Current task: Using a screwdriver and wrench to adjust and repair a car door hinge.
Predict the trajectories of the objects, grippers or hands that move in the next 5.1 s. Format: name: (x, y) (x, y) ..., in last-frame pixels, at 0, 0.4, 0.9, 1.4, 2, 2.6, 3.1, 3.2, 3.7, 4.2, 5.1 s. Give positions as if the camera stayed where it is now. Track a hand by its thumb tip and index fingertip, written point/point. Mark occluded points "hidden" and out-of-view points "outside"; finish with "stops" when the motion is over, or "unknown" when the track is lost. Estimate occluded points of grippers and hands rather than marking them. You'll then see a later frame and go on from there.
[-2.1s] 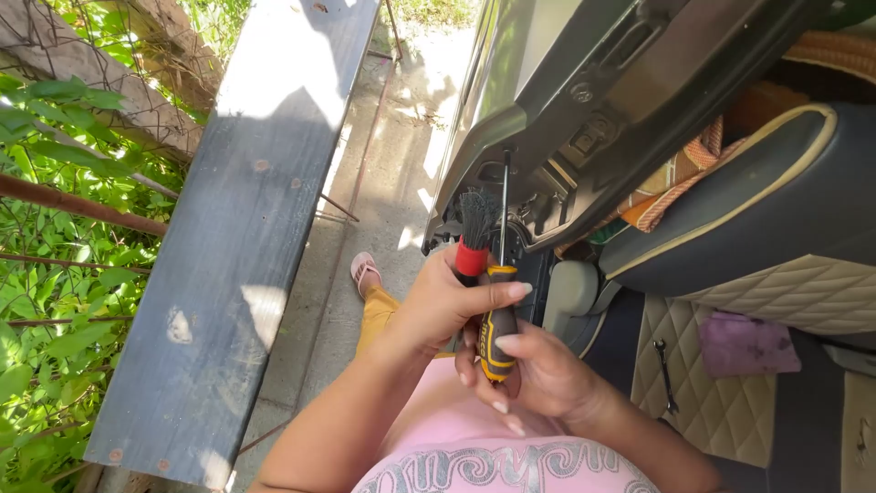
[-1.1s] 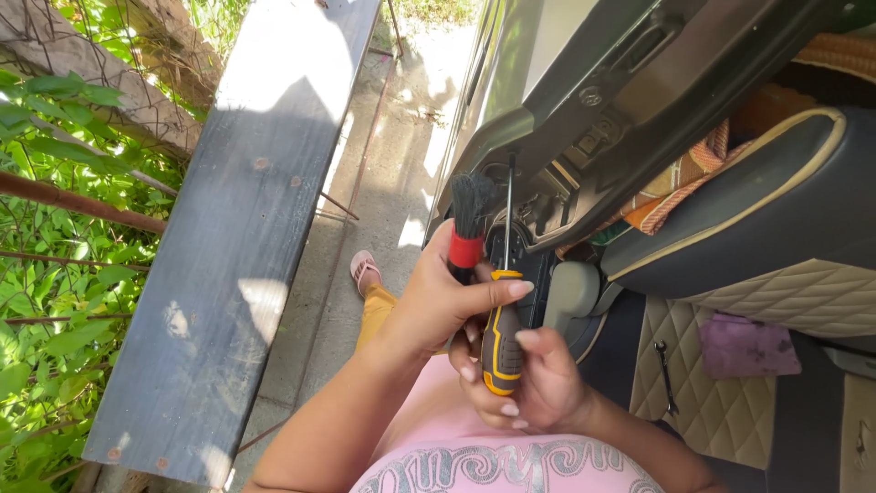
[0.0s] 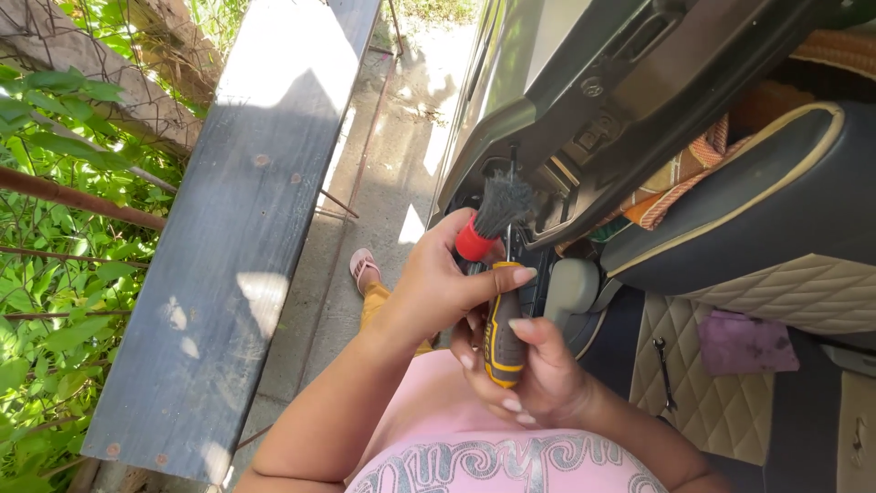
yellow and black screwdriver: (506, 268) (512, 270) (481, 261) (497, 265) (494, 267) (493, 262) (493, 265) (489, 262) (498, 263) (495, 262) (505, 269)
black brush with red collar: (472, 245) (455, 246) (444, 251) (461, 256) (437, 250) (445, 251) (455, 250) (451, 254) (450, 258) (450, 274) (453, 269)
left hand: (527, 274)/(488, 258) (501, 274)/(508, 256) (491, 272)/(478, 261) (524, 276)/(491, 263) (489, 262)/(507, 259) (506, 266)/(490, 260) (512, 264)/(508, 253) (502, 269)/(515, 252) (513, 284)/(499, 238) (500, 288)/(516, 284) (502, 282)/(517, 280)
right hand: (515, 323)/(465, 332) (513, 334)/(486, 326) (479, 321)/(456, 323) (470, 344)/(468, 282) (500, 340)/(462, 304) (519, 343)/(475, 320) (493, 348)/(458, 325) (493, 346)/(452, 326) (477, 339)/(500, 309) (508, 335)/(478, 316) (520, 343)/(476, 323)

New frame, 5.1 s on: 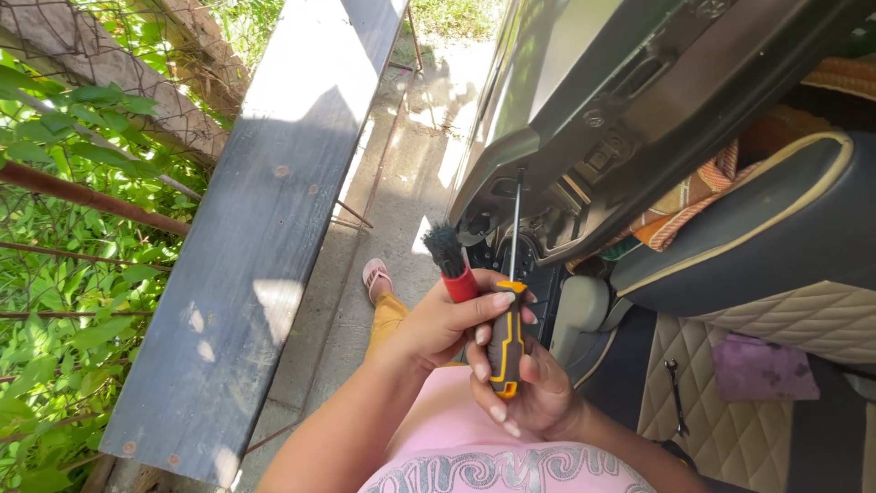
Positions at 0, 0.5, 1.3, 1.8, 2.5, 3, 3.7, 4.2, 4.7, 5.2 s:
yellow and black screwdriver: (512, 288) (508, 282) (514, 276) (511, 291) (497, 288) (444, 285) (379, 228) (436, 164) stops
black brush with red collar: (461, 286) (458, 276) (477, 267) (461, 264) (466, 274) (411, 283) (350, 239) (435, 191) (444, 180) (445, 182)
small metal wrench: (676, 397) (676, 397) (676, 397) (676, 397) (676, 397) (676, 397) (685, 379) (587, 234) (554, 183) (507, 196)
left hand: (509, 301)/(524, 299) (517, 281)/(485, 293) (532, 308)/(508, 281) (513, 294)/(527, 284) (508, 303)/(513, 275) (448, 300)/(464, 289) (419, 239)/(404, 190) (497, 201)/(450, 136) (497, 191)/(451, 120) (497, 196)/(448, 118)
right hand: (525, 361)/(483, 340) (516, 354)/(469, 340) (500, 340)/(485, 311) (520, 356)/(481, 356) (482, 361)/(464, 325) (720, 360)/(723, 354) (686, 404)/(690, 404) (599, 246)/(598, 230) (572, 188)/(573, 187) (488, 198)/(470, 224)

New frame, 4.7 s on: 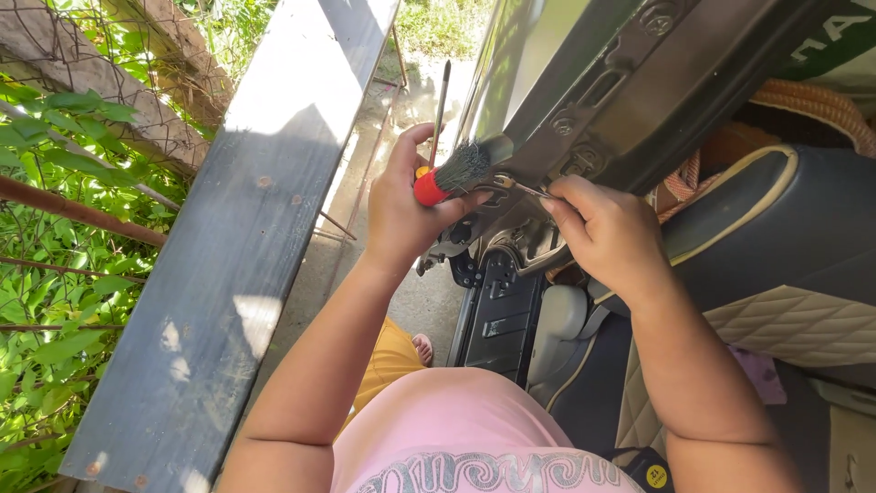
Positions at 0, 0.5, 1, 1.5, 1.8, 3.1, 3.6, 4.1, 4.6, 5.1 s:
yellow and black screwdriver: (426, 170) (426, 172) (428, 171) (435, 171) (434, 171) (443, 167) (437, 160) (438, 158) (441, 165) (438, 169)
small metal wrench: (534, 192) (490, 205) (490, 229) (544, 183) (540, 181) (507, 216) (486, 200) (488, 226) (537, 200) (539, 185)
left hand: (480, 201)/(436, 132) (481, 206)/(433, 130) (482, 209)/(451, 142) (480, 212)/(461, 145) (479, 211)/(462, 145) (488, 217)/(468, 152) (482, 208)/(462, 154) (485, 210)/(465, 153) (487, 216)/(467, 153) (490, 217)/(467, 149)
right hand: (552, 199)/(553, 198) (472, 208)/(454, 233) (479, 235)/(468, 232) (573, 196)/(582, 193) (566, 197)/(582, 196) (505, 220)/(491, 241) (481, 202)/(471, 213) (489, 233)/(489, 234) (563, 217)/(568, 205) (563, 206)/(569, 200)

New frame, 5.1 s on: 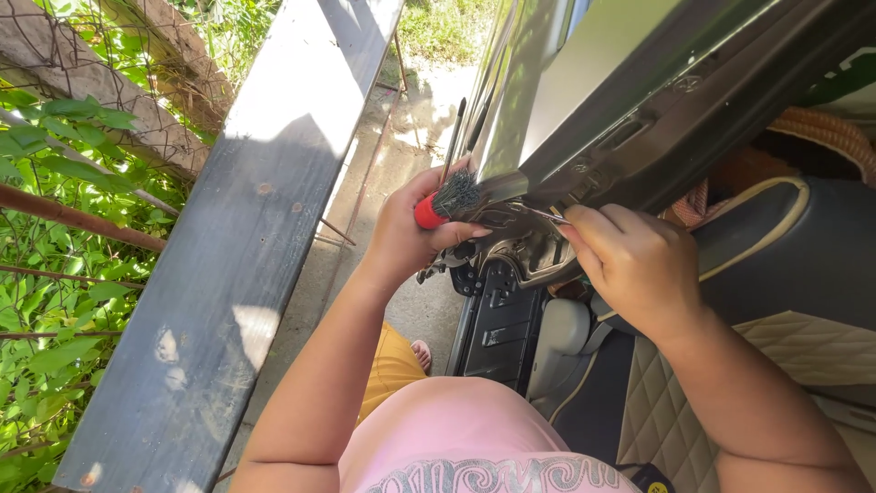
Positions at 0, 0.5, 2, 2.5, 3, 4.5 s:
yellow and black screwdriver: (441, 185) (445, 179) (452, 217) (449, 216) (386, 246) (288, 272)
black brush with red collar: (428, 212) (430, 213) (434, 216) (430, 214) (369, 248) (276, 285)
small metal wrench: (546, 215) (547, 215) (544, 221) (535, 217) (534, 238) (528, 210)
left hand: (492, 233)/(469, 165) (492, 235)/(471, 170) (487, 231)/(466, 189) (479, 234)/(461, 207) (420, 248)/(397, 211) (314, 261)/(313, 259)
right hand: (565, 225)/(571, 218) (564, 221)/(566, 216) (557, 232)/(560, 228) (545, 222)/(540, 232) (546, 248)/(547, 247) (539, 220)/(535, 232)

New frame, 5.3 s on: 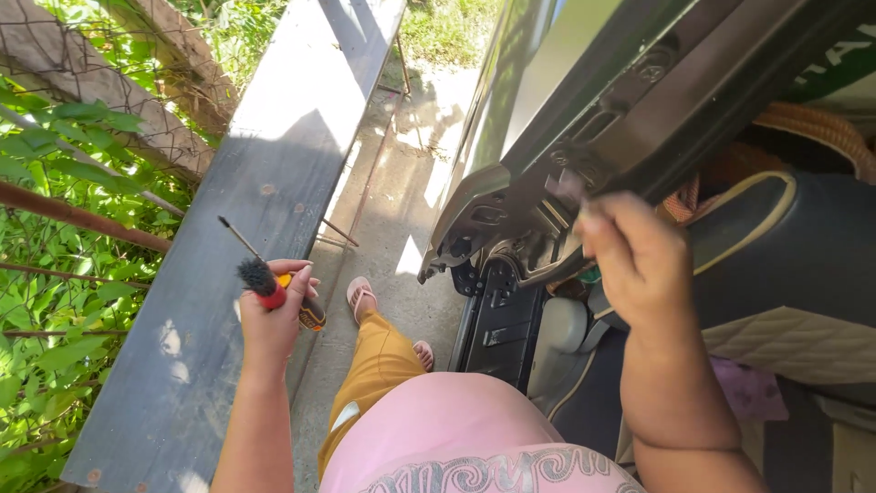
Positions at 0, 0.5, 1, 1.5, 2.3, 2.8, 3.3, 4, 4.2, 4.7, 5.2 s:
yellow and black screwdriver: (281, 281) (283, 273) (277, 282) (277, 280) (282, 275) (286, 281) (277, 285) (322, 251) (334, 248) (203, 343) (203, 371)
black brush with red collar: (271, 296) (273, 288) (268, 297) (268, 296) (274, 290) (270, 295) (263, 297) (307, 262) (320, 259) (182, 353) (182, 383)
small metal wrench: (578, 200) (530, 213) (537, 210) (545, 217) (530, 214) (533, 219) (536, 208) (520, 203) (515, 202) (509, 268) (512, 236)
left hand: (308, 270)/(307, 265) (307, 261)/(308, 255) (301, 269)/(301, 263) (301, 266)/(301, 260) (307, 262)/(306, 258) (310, 271)/(307, 265) (302, 273)/(300, 268) (346, 241)/(343, 237) (361, 242)/(356, 235) (226, 322)/(220, 313) (224, 350)/(224, 343)
right hand: (587, 210)/(574, 231) (538, 223)/(539, 228) (545, 223)/(558, 226) (552, 225)/(565, 218) (541, 220)/(553, 218) (539, 226)/(540, 234) (545, 215)/(548, 224) (526, 204)/(525, 223) (521, 205)/(522, 225) (514, 268)/(526, 277) (511, 236)/(510, 248)

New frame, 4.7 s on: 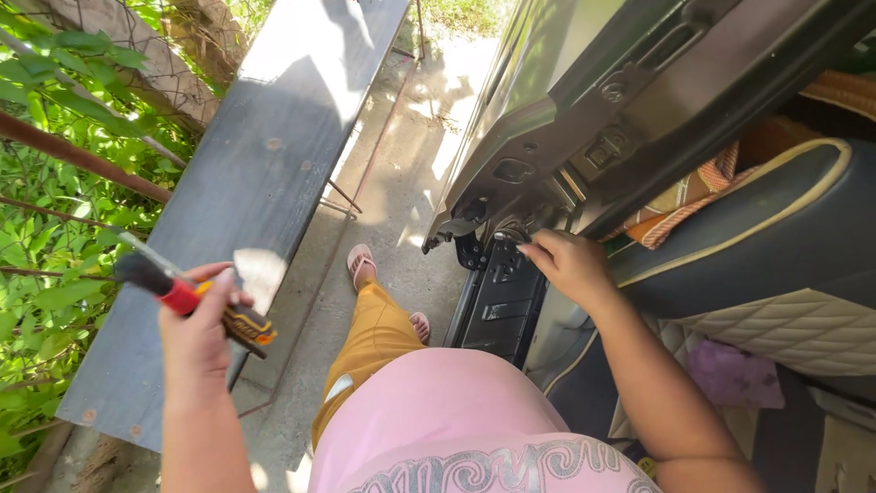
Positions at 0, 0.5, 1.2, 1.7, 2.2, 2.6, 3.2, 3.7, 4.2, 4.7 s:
yellow and black screwdriver: (205, 292) (205, 321) (266, 305) (233, 264) (266, 268) (333, 308) (366, 296) (345, 282) (346, 274) (361, 270)
black brush with red collar: (183, 300) (183, 331) (256, 317) (213, 271) (261, 277) (339, 310) (371, 297) (340, 274) (337, 266) (353, 261)
small metal wrench: (521, 241) (526, 209) (499, 337) (467, 357) (432, 356) (462, 328) (474, 302) (482, 296) (487, 292) (494, 290)
left hand: (230, 272)/(224, 264) (226, 302)/(227, 295) (269, 325)/(279, 304) (219, 280)/(243, 264) (260, 283)/(267, 282) (327, 311)/(339, 312) (366, 306)/(374, 301) (353, 286)/(353, 285) (350, 270)/(352, 269) (366, 266)/(369, 265)
right hand: (527, 241)/(538, 252) (525, 210)/(522, 222) (499, 344)/(496, 345) (465, 360)/(462, 360) (430, 362)/(428, 364) (461, 334)/(464, 327) (473, 305)/(477, 298) (483, 300)/(484, 294) (488, 298)/(490, 292) (492, 295)/(497, 289)

